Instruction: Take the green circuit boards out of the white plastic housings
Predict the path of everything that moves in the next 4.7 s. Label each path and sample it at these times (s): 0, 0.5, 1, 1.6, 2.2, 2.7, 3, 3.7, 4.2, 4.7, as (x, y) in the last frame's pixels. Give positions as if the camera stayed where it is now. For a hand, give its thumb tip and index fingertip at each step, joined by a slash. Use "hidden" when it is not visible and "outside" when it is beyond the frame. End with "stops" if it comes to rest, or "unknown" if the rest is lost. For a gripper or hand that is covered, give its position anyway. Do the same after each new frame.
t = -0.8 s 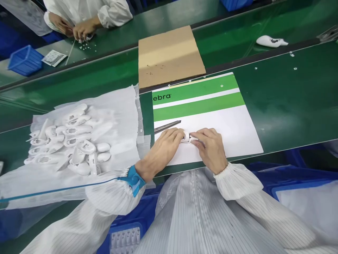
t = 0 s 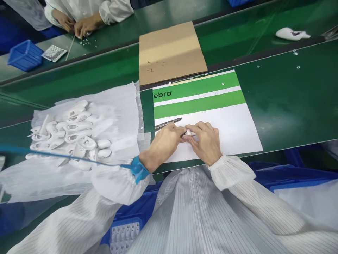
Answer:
white housing base with green circuit board: (186, 134) (182, 135) (182, 138) (183, 140) (178, 140) (183, 137) (180, 143) (184, 152) (217, 56) (219, 35)
white plastic housing cover: (185, 132) (180, 133) (180, 137) (181, 139) (177, 139) (182, 135) (178, 141) (182, 149) (216, 54) (218, 32)
left hand: (185, 136)/(187, 130) (188, 139)/(187, 128) (184, 140)/(184, 133) (184, 144)/(185, 138) (189, 130)/(188, 126) (186, 139)/(185, 134) (180, 140)/(183, 142) (206, 152)/(200, 148) (177, 144)/(173, 128) unknown
right hand: (186, 133)/(187, 128) (187, 132)/(183, 127) (187, 137)/(184, 132) (185, 141)/(185, 134) (188, 141)/(184, 135) (187, 143)/(185, 135) (195, 137)/(189, 143) (194, 137)/(191, 155) (221, 56)/(222, 61) (197, 80)/(197, 71)

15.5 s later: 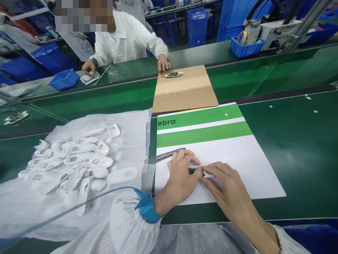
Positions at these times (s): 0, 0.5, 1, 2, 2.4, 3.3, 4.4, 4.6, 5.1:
white housing base with green circuit board: (195, 171) (193, 176) (193, 173) (194, 173) (195, 173) (202, 174) (199, 171) (197, 174) (200, 175)
white plastic housing cover: (99, 162) (99, 162) (108, 161) (140, 152) (173, 155) (203, 172) (198, 171) (196, 174) (198, 174)
left hand: (198, 168)/(200, 166) (161, 160)/(169, 155) (111, 168)/(115, 170) (135, 148)/(131, 139) (170, 157)/(171, 149) (200, 177)/(206, 167) (197, 176)/(200, 167) (195, 175)/(197, 166) (197, 179)/(199, 180)
right hand: (205, 177)/(201, 171) (207, 185)/(204, 173) (207, 182)/(203, 172) (206, 181)/(204, 170) (209, 180)/(208, 170) (212, 175)/(208, 169) (209, 170)/(202, 162) (210, 170)/(202, 165) (209, 175)/(202, 175)

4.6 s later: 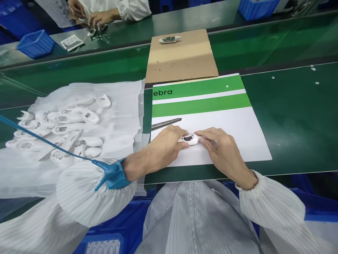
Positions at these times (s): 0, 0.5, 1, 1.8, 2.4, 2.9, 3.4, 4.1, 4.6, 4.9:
white housing base with green circuit board: (189, 141) (191, 143) (191, 144) (195, 135) (186, 137) (188, 133) (188, 136) (189, 138) (189, 134) (180, 140)
white plastic housing cover: (187, 139) (190, 140) (189, 141) (193, 133) (183, 136) (185, 131) (185, 134) (185, 136) (186, 132) (177, 138)
left hand: (188, 142)/(189, 134) (189, 146)/(191, 148) (197, 128)/(197, 129) (192, 140)/(194, 131) (195, 145)/(188, 140) (185, 140)/(185, 135) (181, 140)/(185, 137) (188, 142)/(193, 131) (186, 141)/(187, 129) (187, 143)/(183, 135)
right hand: (202, 137)/(195, 133) (201, 141)/(194, 143) (197, 143)/(191, 140) (210, 129)/(203, 131) (182, 123)/(192, 134) (190, 116)/(188, 128) (202, 122)/(194, 129) (202, 128)/(193, 129) (202, 126)/(196, 128) (175, 119)/(185, 128)

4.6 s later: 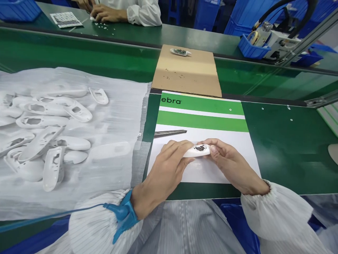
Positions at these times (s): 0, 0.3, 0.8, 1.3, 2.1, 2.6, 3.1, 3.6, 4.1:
white housing base with green circuit board: (199, 152) (185, 155) (187, 154) (192, 153) (213, 153) (237, 88) (250, 87) stops
white plastic housing cover: (198, 150) (184, 153) (185, 153) (190, 151) (211, 151) (237, 86) (252, 84) stops
white housing base with green circuit board: (180, 52) (180, 52) (180, 52) (180, 52) (180, 52) (180, 52) (180, 52) (183, 50) (201, 129)
left hand: (194, 158)/(197, 146) (190, 158)/(188, 149) (192, 162)/(189, 155) (196, 157)/(192, 150) (189, 156)/(187, 147) (176, 152)/(178, 145) (162, 78)/(161, 78) (185, 48)/(178, 52) (193, 136)/(195, 138)
right hand: (213, 145)/(204, 146) (184, 133)/(189, 143) (186, 140)/(191, 149) (195, 134)/(188, 145) (214, 156)/(208, 146) (237, 86)/(243, 82) (208, 119)/(208, 109) (208, 114)/(206, 106) (217, 111)/(212, 109)

